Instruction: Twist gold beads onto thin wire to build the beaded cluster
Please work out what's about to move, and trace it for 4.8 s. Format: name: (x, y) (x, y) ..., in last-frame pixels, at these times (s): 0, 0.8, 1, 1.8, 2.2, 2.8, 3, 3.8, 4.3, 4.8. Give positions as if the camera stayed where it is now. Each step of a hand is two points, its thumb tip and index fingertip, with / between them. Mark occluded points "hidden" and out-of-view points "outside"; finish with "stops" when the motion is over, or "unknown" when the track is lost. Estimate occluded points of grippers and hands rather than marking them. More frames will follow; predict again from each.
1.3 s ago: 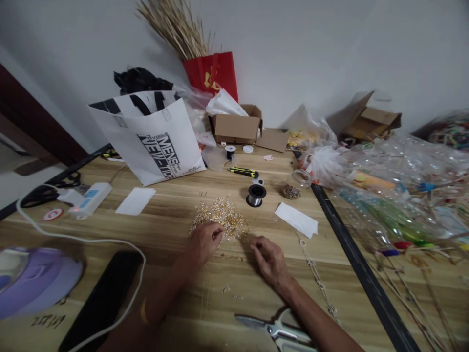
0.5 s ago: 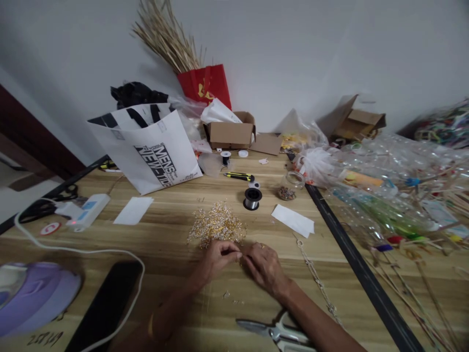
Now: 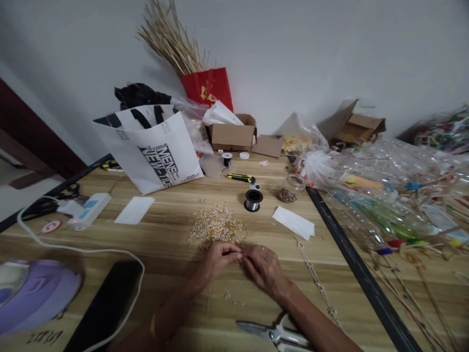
right hand: (246, 259)/(242, 261) (244, 260)/(241, 262) (245, 259)/(242, 261) (247, 258)/(243, 259) (246, 261)/(242, 261) (245, 259)/(244, 262) (245, 259)/(244, 262) (245, 257)/(244, 261) (250, 251)/(246, 247) (244, 257)/(242, 254)

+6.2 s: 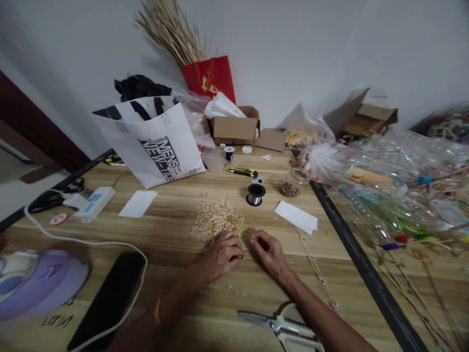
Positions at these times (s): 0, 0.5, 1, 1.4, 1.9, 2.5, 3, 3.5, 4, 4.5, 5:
left hand: (243, 260)/(244, 261) (244, 259)/(242, 262) (242, 258)/(242, 261) (242, 258)/(241, 262) (242, 259)/(244, 262) (244, 259)/(243, 262) (237, 244)/(240, 245) (236, 236)/(240, 240) (238, 237)/(241, 241) (239, 237)/(241, 240) (248, 239)/(248, 243)

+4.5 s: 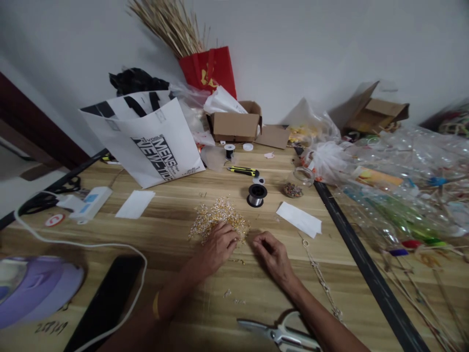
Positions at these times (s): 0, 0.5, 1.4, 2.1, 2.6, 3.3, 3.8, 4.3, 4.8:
left hand: (238, 241)/(240, 244) (248, 243)/(248, 248) (245, 245)/(245, 249) (231, 247)/(234, 252) (227, 242)/(232, 246) (227, 243)/(229, 249) (230, 243)/(231, 249) (226, 241)/(229, 246) (230, 242)/(230, 250)
right hand: (255, 242)/(255, 247) (253, 246)/(252, 250) (253, 246)/(251, 250) (255, 242)/(255, 246) (251, 238)/(254, 243) (242, 237)/(245, 242) stops

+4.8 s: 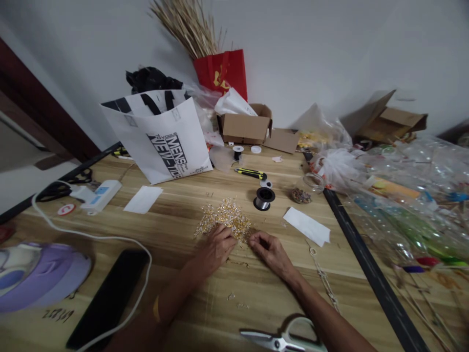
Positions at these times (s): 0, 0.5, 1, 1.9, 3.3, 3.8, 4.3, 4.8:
right hand: (250, 242)/(252, 247) (251, 243)/(252, 247) (250, 243)/(251, 247) (250, 244)/(251, 249) (249, 254)/(248, 256) stops

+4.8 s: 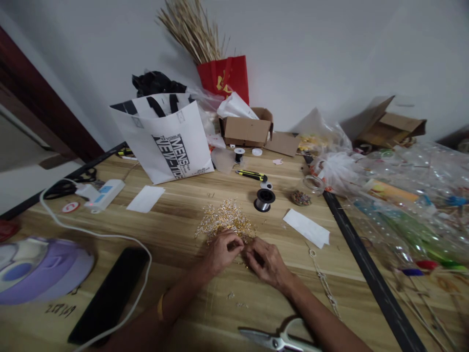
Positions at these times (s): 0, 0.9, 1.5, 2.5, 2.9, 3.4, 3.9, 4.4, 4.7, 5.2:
right hand: (248, 254)/(247, 257) (249, 255)/(248, 257) (249, 254)/(248, 257) (249, 251)/(248, 254) (250, 251)/(247, 254) (248, 254)/(245, 255) (254, 246)/(250, 247) (248, 250)/(247, 247) (246, 252)/(246, 252) (248, 249)/(248, 253)

